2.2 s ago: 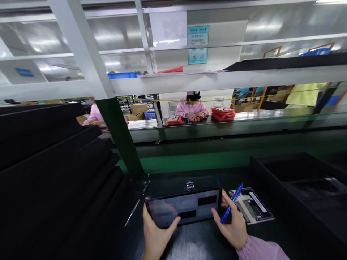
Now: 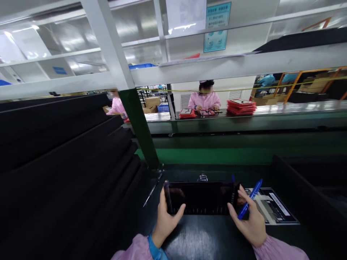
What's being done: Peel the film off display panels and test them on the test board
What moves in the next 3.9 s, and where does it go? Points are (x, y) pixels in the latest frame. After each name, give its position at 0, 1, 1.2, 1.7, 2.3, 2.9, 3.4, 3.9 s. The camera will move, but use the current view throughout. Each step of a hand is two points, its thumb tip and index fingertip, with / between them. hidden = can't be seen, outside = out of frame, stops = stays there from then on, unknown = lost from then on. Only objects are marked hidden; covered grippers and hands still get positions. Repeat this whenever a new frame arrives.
black-framed display panel: (202, 199) (201, 202) (203, 206) (199, 200) (198, 199) (206, 207) (216, 201) (215, 202)
blue pen: (250, 199) (247, 194) (265, 197) (291, 212) (276, 199) (255, 206) (268, 202) (274, 205)
clear protective film: (202, 199) (201, 202) (203, 206) (199, 200) (198, 199) (206, 207) (216, 196) (218, 216)
left hand: (181, 200)/(164, 183) (164, 187)/(172, 184) (164, 186)/(169, 181) (163, 187)/(166, 180) (164, 186)/(171, 182) (172, 186)/(170, 184) (174, 206)/(173, 212) (185, 205)/(182, 190)
right hand: (233, 200)/(236, 188) (237, 198)/(234, 181) (259, 190)/(247, 184) (279, 197)/(257, 191) (273, 187)/(258, 192) (239, 200)/(252, 210) (251, 195)/(264, 207) (257, 199)/(271, 212)

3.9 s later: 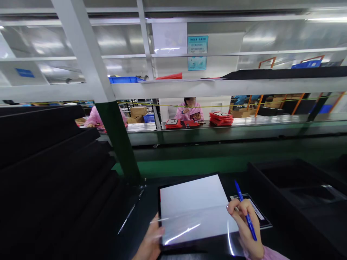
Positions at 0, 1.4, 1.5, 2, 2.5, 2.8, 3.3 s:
black-framed display panel: (196, 214) (177, 207) (180, 208) (183, 212) (187, 213) stops
blue pen: (246, 210) (222, 204) (224, 204) (229, 206) (233, 205) (234, 204) (237, 201)
clear protective film: (198, 230) (180, 206) (185, 204) (182, 214) (189, 172) (187, 172) (188, 214)
left hand: (165, 223)/(164, 206) (151, 212)/(151, 210) (152, 213)/(152, 209) (150, 210)/(158, 206) (150, 211)/(159, 202) (145, 210)/(161, 201) (148, 210)/(165, 204)
right hand: (231, 206)/(244, 217) (205, 202)/(220, 210) (205, 203)/(223, 211) (211, 202)/(225, 210) (216, 197)/(228, 207) (216, 198)/(229, 206) (214, 193)/(220, 201)

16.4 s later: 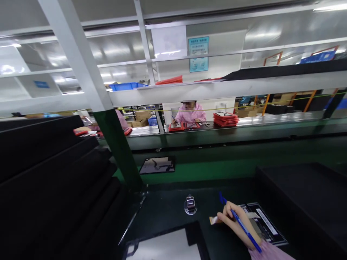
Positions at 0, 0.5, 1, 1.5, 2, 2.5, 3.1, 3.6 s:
blue pen: (241, 225) (244, 229) (247, 232) (247, 233) (245, 238) (244, 240) (246, 244) (243, 249)
orange flex test cable: (215, 220) (216, 223) (218, 220) (222, 226) (222, 231) (224, 233) (225, 235) (223, 237)
right hand: (216, 211)/(233, 218) (217, 219)/(234, 221) (219, 215)/(235, 221) (219, 218)/(236, 224) (220, 227)/(234, 227) (220, 232)/(232, 230) (222, 235)/(235, 235) (223, 239)/(232, 241)

